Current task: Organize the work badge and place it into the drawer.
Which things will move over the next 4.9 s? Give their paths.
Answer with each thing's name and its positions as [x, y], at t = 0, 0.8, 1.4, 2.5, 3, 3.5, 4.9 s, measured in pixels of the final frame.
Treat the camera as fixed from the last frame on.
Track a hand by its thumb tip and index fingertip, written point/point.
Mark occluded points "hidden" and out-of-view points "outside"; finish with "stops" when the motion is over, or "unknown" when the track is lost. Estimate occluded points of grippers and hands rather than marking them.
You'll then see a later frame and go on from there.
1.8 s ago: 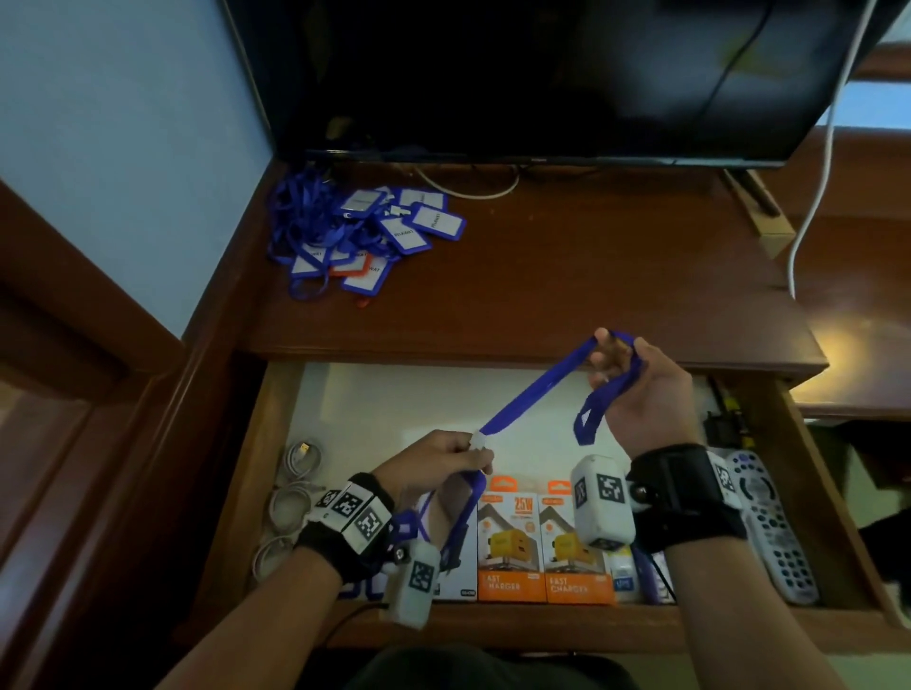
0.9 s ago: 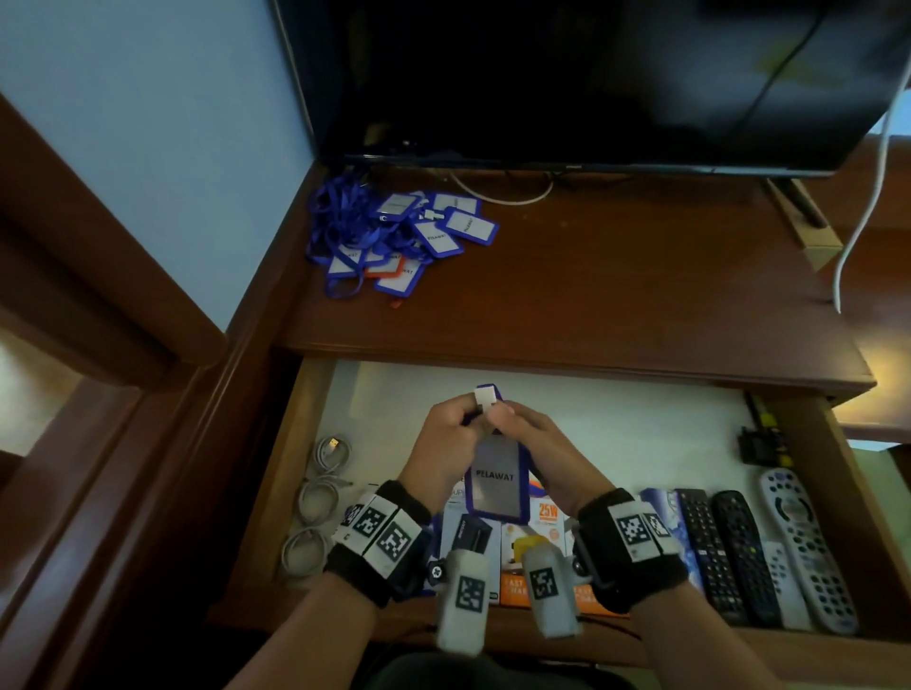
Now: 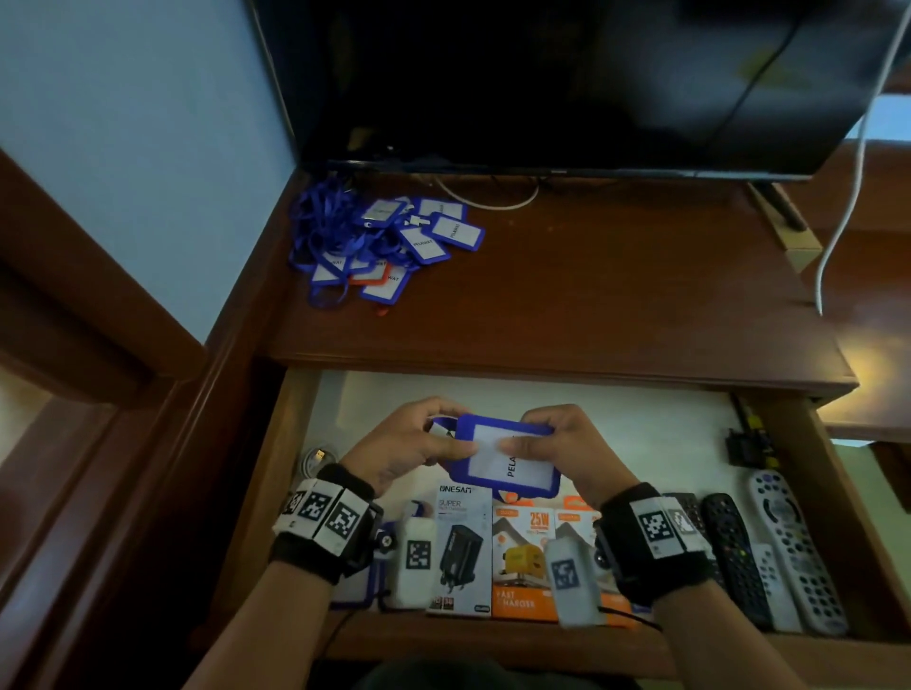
blue work badge with lanyard: [505, 455] [490, 449] [453, 422] [476, 477] [469, 416] [430, 396] [460, 391]
left hand: [475, 446]/[474, 418] [458, 442]/[459, 445] [429, 426]/[428, 430] [448, 463]/[451, 464] [435, 416]/[445, 410] [405, 405]/[412, 402] [420, 400]/[435, 391]
right hand: [498, 443]/[511, 448] [486, 431]/[499, 447] [471, 423]/[499, 457] [485, 428]/[497, 445] [469, 436]/[479, 445] [427, 437]/[435, 463] [438, 435]/[439, 448]

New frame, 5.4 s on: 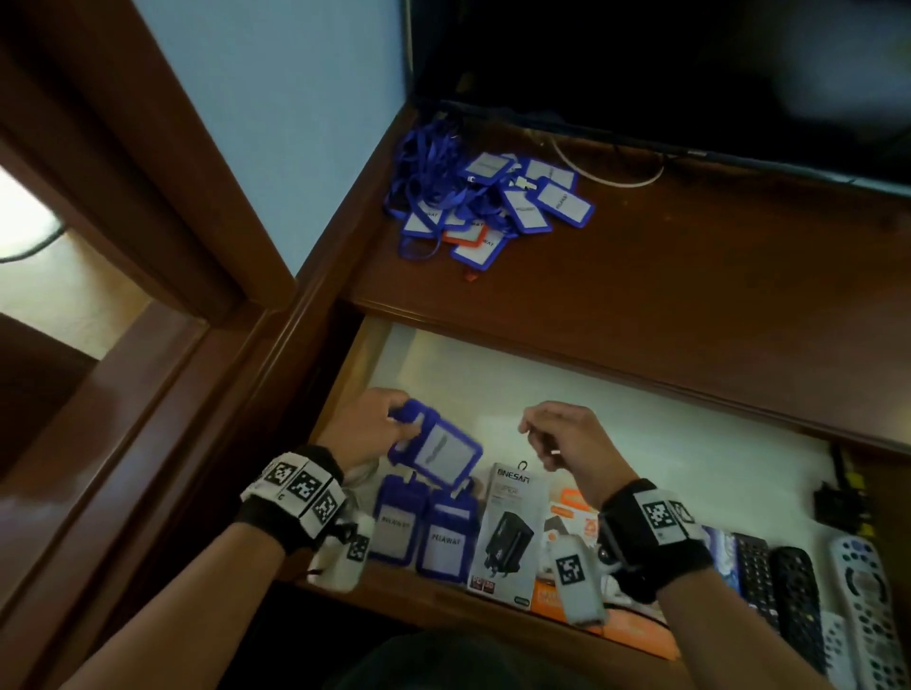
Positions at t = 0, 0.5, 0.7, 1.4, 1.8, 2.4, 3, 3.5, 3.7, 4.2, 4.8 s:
blue work badge with lanyard: [437, 447] [392, 519] [397, 529] [389, 530] stops
blue work badge with lanyard: [525, 211] [525, 211] [525, 211] [556, 258] [576, 316] [763, 429] [687, 425] [636, 500] [638, 468] [612, 459] [614, 482]
left hand: [418, 425]/[420, 425] [406, 486]/[401, 483] [414, 490]/[405, 478] [446, 352]/[451, 331] [501, 314]/[492, 275] [535, 325]/[517, 291] [711, 365]/[704, 366] [699, 473]/[711, 459] [671, 421]/[683, 405] [604, 431]/[595, 385] [599, 481]/[584, 491]
right hand: [528, 412]/[522, 432] [508, 279]/[514, 270] [512, 253]/[540, 217] [537, 290]/[559, 264] [589, 352]/[586, 331] [785, 447]/[774, 433] [714, 475]/[701, 415] [706, 430]/[682, 411] [693, 448]/[654, 435] [657, 463]/[649, 494] [645, 446]/[642, 471]

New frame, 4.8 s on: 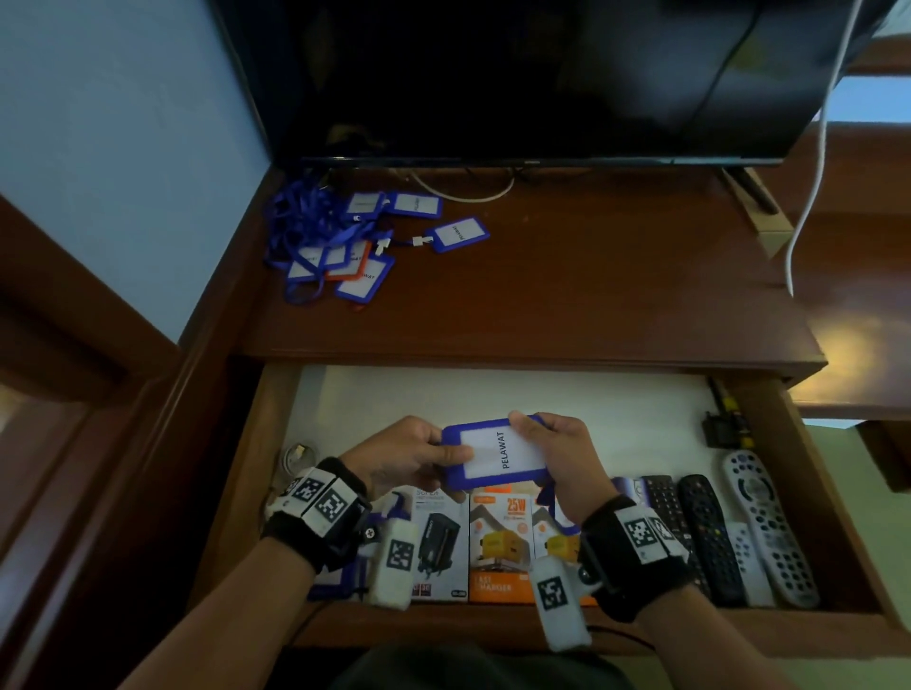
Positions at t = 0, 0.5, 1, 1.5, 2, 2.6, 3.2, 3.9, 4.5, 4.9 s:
blue work badge with lanyard: [497, 452] [459, 378] [478, 503] [498, 446] [461, 432] [485, 494] [453, 401] [372, 531] [383, 556] [385, 564]
blue work badge with lanyard: [460, 233] [460, 233] [460, 233] [460, 233] [460, 233] [460, 233] [460, 233] [460, 233] [460, 233] [470, 253]
left hand: [473, 453]/[468, 467] [441, 385]/[440, 395] [459, 488]/[445, 488] [469, 447]/[475, 440] [434, 429]/[426, 448] [454, 479]/[454, 482] [437, 412]/[446, 408] [361, 504]/[342, 505] [387, 516]/[375, 509] [399, 522]/[383, 510]
right hand: [510, 413]/[512, 435] [469, 440]/[484, 470] [469, 452]/[493, 470] [498, 444]/[506, 453] [455, 475]/[461, 493] [495, 434]/[504, 455] [451, 425]/[444, 428] [483, 351]/[474, 361] [431, 285]/[446, 248] [423, 285]/[448, 254]

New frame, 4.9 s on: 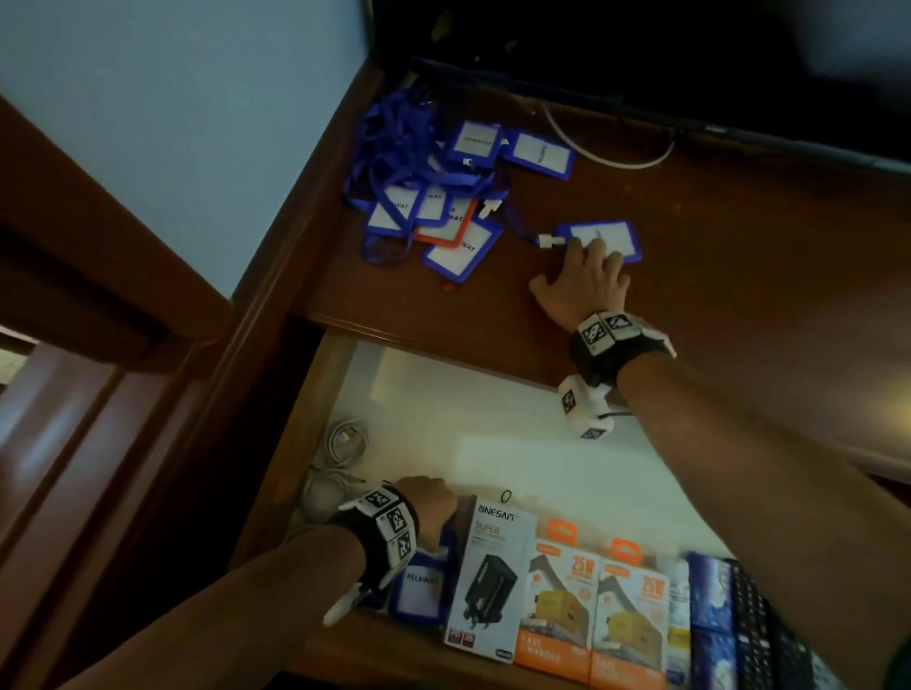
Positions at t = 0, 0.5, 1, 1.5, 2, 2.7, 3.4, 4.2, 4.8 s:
blue work badge with lanyard: [599, 242] [630, 334] [583, 384] [526, 409] [541, 510] [491, 451] [382, 339] [450, 405] [539, 528]
left hand: [448, 550]/[431, 527] [468, 515]/[472, 487] [548, 439]/[539, 422] [516, 403]/[528, 403] [555, 470]/[581, 450] [483, 428]/[502, 399] [323, 312]/[327, 288] [425, 367]/[434, 343] [540, 486]/[553, 466]
right hand: [535, 277]/[574, 241] [552, 395]/[604, 347] [598, 407]/[590, 385] [542, 466]/[532, 462] [550, 469]/[530, 404] [567, 396]/[556, 391] [525, 272]/[526, 276] [486, 361]/[483, 357] [540, 467]/[516, 414]

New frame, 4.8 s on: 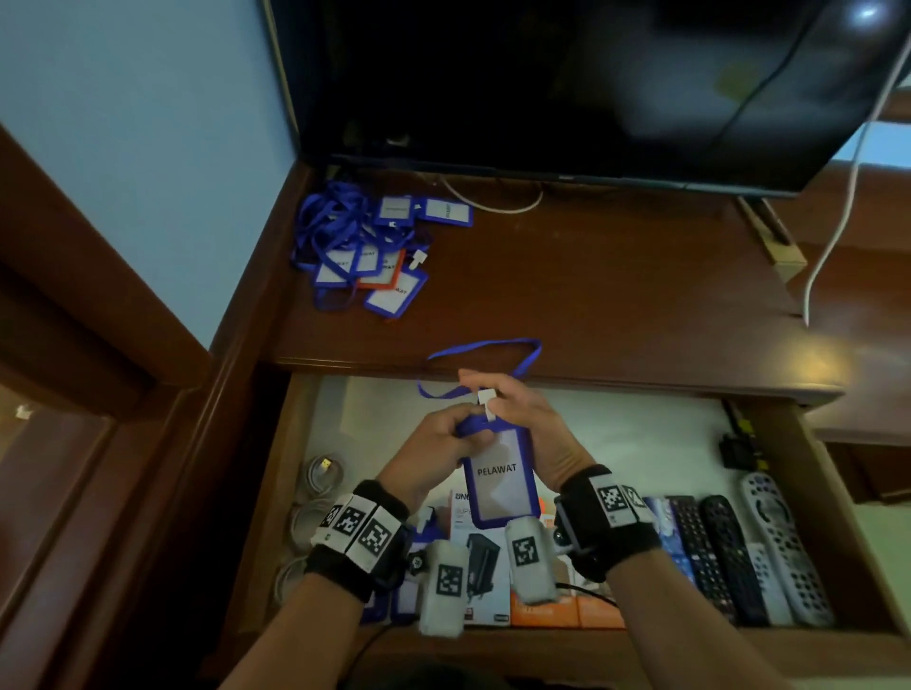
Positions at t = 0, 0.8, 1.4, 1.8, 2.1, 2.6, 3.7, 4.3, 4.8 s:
blue work badge with lanyard: [500, 471] [515, 413] [535, 435] [533, 442] [530, 427] [517, 401] [534, 429] [497, 376] [517, 473]
left hand: [492, 432]/[499, 417] [474, 385]/[464, 360] [485, 422]/[478, 396] [500, 430]/[486, 436] [488, 415]/[483, 416] [477, 394]/[466, 413] [484, 415]/[498, 408] [454, 380]/[458, 379] [469, 454]/[469, 455]
right hand: [483, 400]/[462, 382] [503, 414]/[498, 420] [522, 421]/[532, 436] [524, 417]/[531, 428] [521, 416]/[528, 432] [504, 429]/[501, 447] [518, 423]/[522, 437] [485, 415]/[496, 457] [493, 444]/[503, 452]

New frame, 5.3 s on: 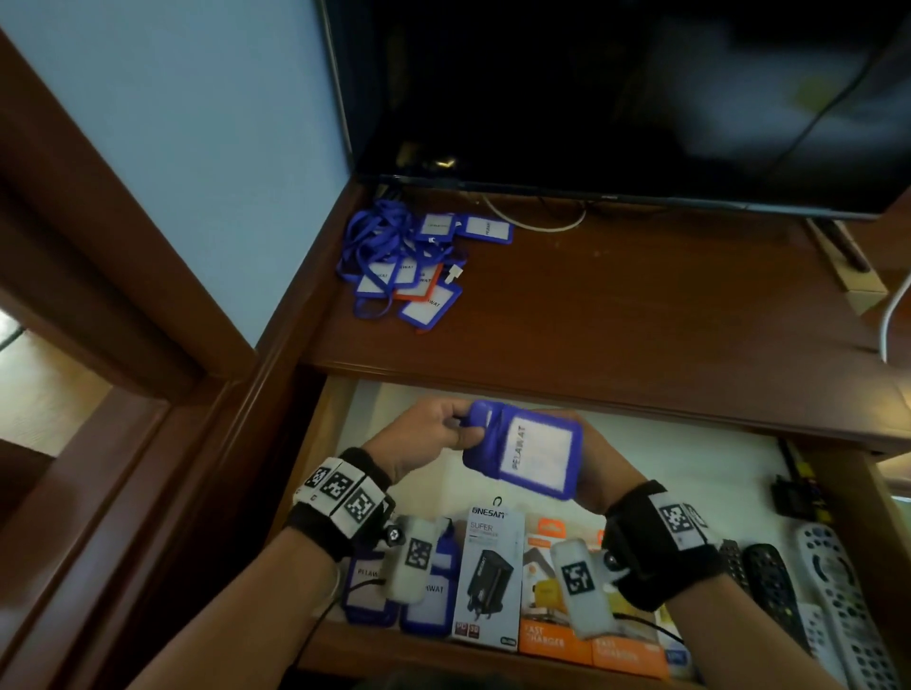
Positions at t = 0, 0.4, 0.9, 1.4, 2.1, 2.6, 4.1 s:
blue work badge with lanyard: [525, 448] [473, 411] [378, 485] [350, 564] [362, 575] [368, 585] [368, 585]
blue work badge with lanyard: [430, 304] [430, 304] [430, 304] [428, 301] [482, 358] [496, 388] [419, 409]
left hand: [481, 433]/[499, 418] [444, 421]/[459, 406] [355, 482]/[362, 477] [357, 529]/[348, 533] [387, 521]/[389, 512] [465, 383]/[477, 408] [414, 390]/[436, 359]
right hand: [510, 424]/[513, 442] [465, 430]/[463, 443] [432, 413]/[425, 420] [404, 346]/[418, 309] [485, 404]/[483, 377] [517, 417]/[505, 390] [573, 183]/[554, 171]

